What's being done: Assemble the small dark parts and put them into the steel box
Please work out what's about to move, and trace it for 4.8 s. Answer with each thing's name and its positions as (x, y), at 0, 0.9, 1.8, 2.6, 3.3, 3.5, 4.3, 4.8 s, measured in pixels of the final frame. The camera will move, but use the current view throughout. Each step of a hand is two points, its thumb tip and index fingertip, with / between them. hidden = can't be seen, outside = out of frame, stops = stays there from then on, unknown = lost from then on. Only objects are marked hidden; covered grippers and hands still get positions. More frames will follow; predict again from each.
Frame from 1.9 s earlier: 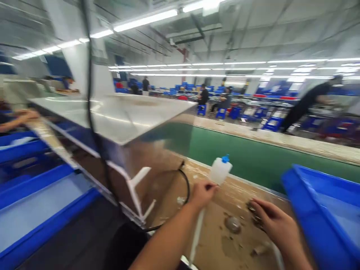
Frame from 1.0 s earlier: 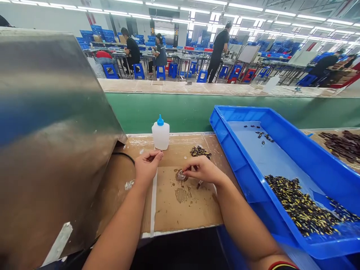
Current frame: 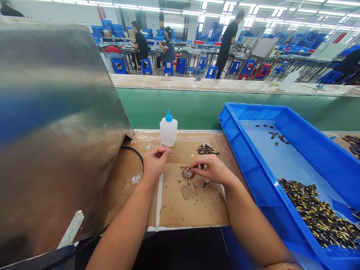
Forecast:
small dark brown strip: (163, 152) (178, 154) (179, 155) (181, 155) (182, 156) (182, 156) (186, 152) (184, 156)
small black and gold clasp: (189, 171) (185, 157) (184, 158) (184, 157) (186, 157) (186, 157) (192, 153) (188, 156)
left hand: (172, 150)/(169, 151) (177, 153)/(175, 156) (180, 154)/(176, 157) (182, 155)/(177, 158) (183, 156)/(179, 158) (183, 156)/(179, 159) (186, 158)/(183, 154) (183, 159)/(183, 154)
right hand: (191, 168)/(190, 170) (187, 161)/(187, 159) (186, 162)/(186, 160) (187, 161)/(186, 159) (189, 161)/(186, 159) (190, 160)/(187, 159) (195, 157)/(194, 156) (191, 160)/(189, 160)

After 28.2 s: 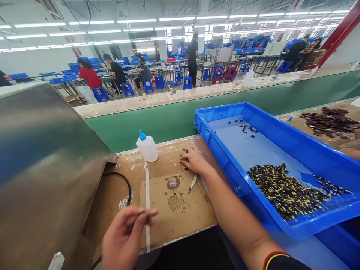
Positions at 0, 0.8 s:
small dark brown strip: (143, 213) (152, 164)
left hand: (147, 203)/(145, 207) (152, 164)/(151, 166)
right hand: (183, 162)/(181, 161) (175, 174)/(173, 176)

